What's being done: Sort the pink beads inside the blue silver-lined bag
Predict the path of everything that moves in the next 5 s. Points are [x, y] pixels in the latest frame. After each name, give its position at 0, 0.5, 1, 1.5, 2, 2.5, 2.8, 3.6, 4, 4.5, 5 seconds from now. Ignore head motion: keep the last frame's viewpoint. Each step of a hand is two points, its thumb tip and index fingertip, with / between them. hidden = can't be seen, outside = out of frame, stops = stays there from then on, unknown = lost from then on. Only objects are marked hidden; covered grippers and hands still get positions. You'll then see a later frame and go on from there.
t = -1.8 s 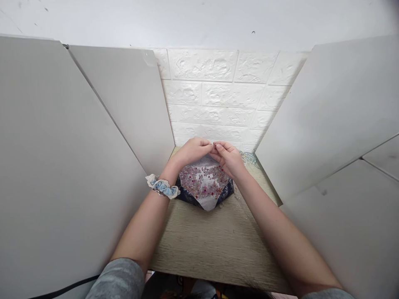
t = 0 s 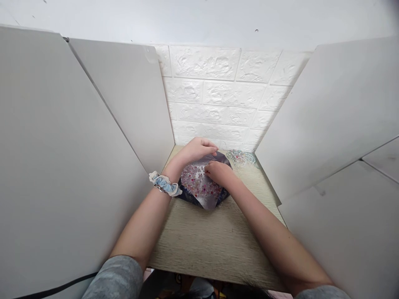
left hand: [217, 151]/[218, 154] [215, 151]/[218, 154] [212, 147]/[211, 154] [213, 148]/[208, 155] [213, 148]/[210, 156] [212, 150]/[211, 157] [213, 150]/[211, 156] [215, 147]/[214, 156] [216, 148]/[215, 155] [216, 148]/[216, 154] [213, 147]/[210, 153]
right hand: [208, 171]/[209, 175] [207, 171]/[208, 176] [218, 144]/[217, 147] [217, 145]/[215, 144] [216, 147]/[212, 147] [216, 149]/[210, 149] [216, 150]/[210, 150] [217, 148]/[213, 152] [206, 166]/[204, 168] [206, 174]/[203, 177] [210, 152]/[209, 154]

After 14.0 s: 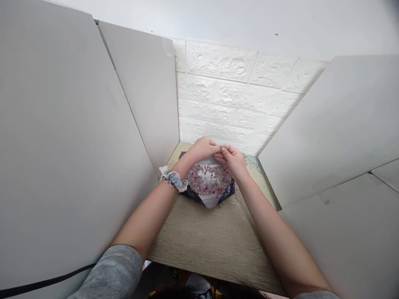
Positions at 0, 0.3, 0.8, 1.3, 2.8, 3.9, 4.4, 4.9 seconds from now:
left hand: [221, 150]/[211, 153] [221, 150]/[212, 154] [220, 151]/[211, 156] [221, 151]/[213, 160] [222, 146]/[221, 151] [221, 149]/[218, 155] [222, 149]/[218, 156] [225, 146]/[221, 154]
right hand: [221, 148]/[220, 148] [222, 148]/[221, 148] [220, 149]/[218, 149] [220, 154]/[217, 155] [208, 170]/[207, 175] [222, 148]/[222, 147] [221, 149]/[221, 149] [224, 146]/[223, 153]

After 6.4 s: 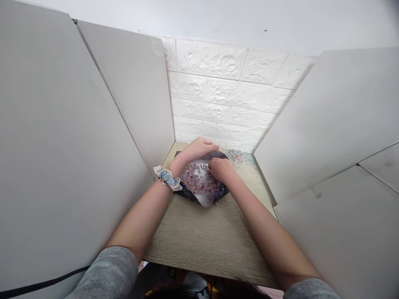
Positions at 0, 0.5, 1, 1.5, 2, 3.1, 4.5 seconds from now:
left hand: [220, 148]/[218, 155] [219, 151]/[218, 157] [217, 147]/[215, 154] [219, 148]/[213, 155] [218, 148]/[212, 155] [218, 149]/[208, 155] [219, 144]/[221, 147]
right hand: [210, 168]/[212, 168] [212, 168]/[214, 170] [219, 146]/[219, 151] [220, 147]/[221, 146] [220, 148]/[221, 146] [215, 152]/[218, 151] [203, 175]/[202, 177]

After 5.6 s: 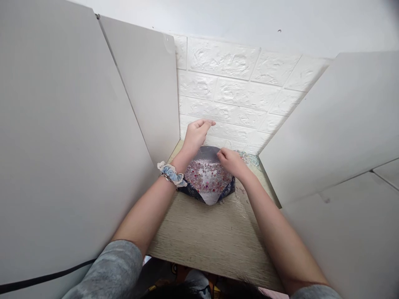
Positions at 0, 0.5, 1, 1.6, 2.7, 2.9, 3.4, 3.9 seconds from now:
thin clear beading string: [215, 124] [220, 133] [222, 136] [222, 142] [220, 146] stops
left hand: [211, 120]/[214, 124] [220, 132]/[220, 137] [221, 134]/[222, 139] [222, 142]/[220, 148] [216, 146]/[212, 149] [217, 146]/[214, 151] [216, 146]/[215, 151] [218, 149]/[216, 153]
right hand: [218, 154]/[218, 160] [206, 176]/[200, 177] unknown

